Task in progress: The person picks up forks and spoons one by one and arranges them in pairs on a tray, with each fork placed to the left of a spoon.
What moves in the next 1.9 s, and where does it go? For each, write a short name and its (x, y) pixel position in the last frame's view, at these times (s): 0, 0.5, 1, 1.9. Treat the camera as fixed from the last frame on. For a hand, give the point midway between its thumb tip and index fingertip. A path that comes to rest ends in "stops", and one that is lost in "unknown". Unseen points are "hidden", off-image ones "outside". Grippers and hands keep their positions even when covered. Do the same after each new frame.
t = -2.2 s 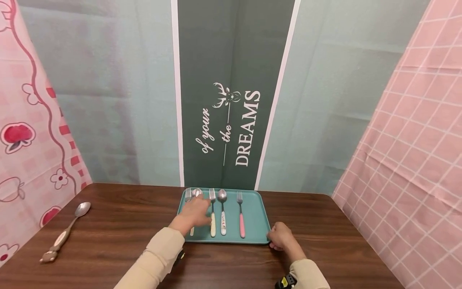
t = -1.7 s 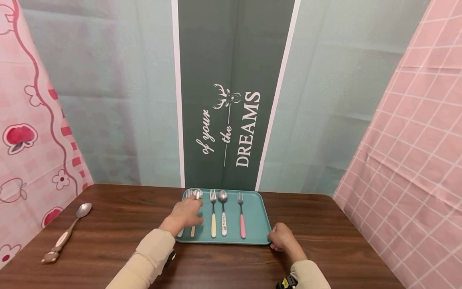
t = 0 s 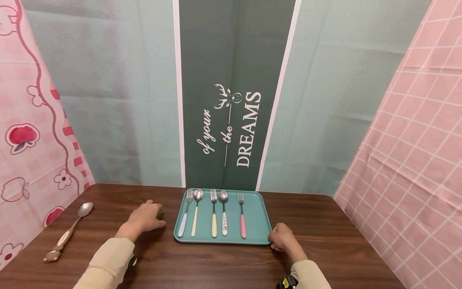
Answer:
left hand: (165, 219) (154, 219) (139, 220) unknown

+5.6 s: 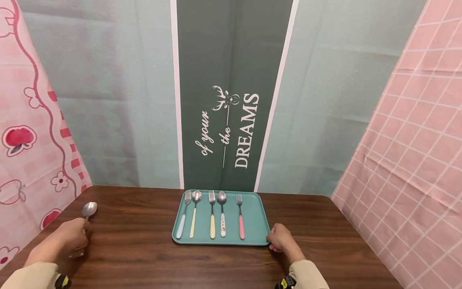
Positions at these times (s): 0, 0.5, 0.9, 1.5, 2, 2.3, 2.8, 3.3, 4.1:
spoon with ornate gold handle: hidden hidden hidden (132, 221) (140, 220) (146, 219) (158, 219) (167, 218) (174, 218)

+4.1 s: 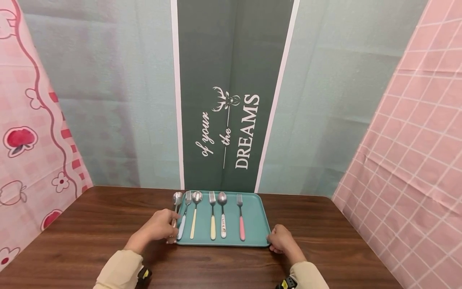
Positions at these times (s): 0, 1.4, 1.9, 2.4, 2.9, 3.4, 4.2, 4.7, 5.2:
spoon with ornate gold handle: (175, 218) (204, 213) (215, 215) (224, 216) (233, 216) (242, 216) (250, 217) stops
left hand: (180, 228) (211, 220) (219, 226) (232, 225) (240, 226) (250, 226) (258, 228) stops

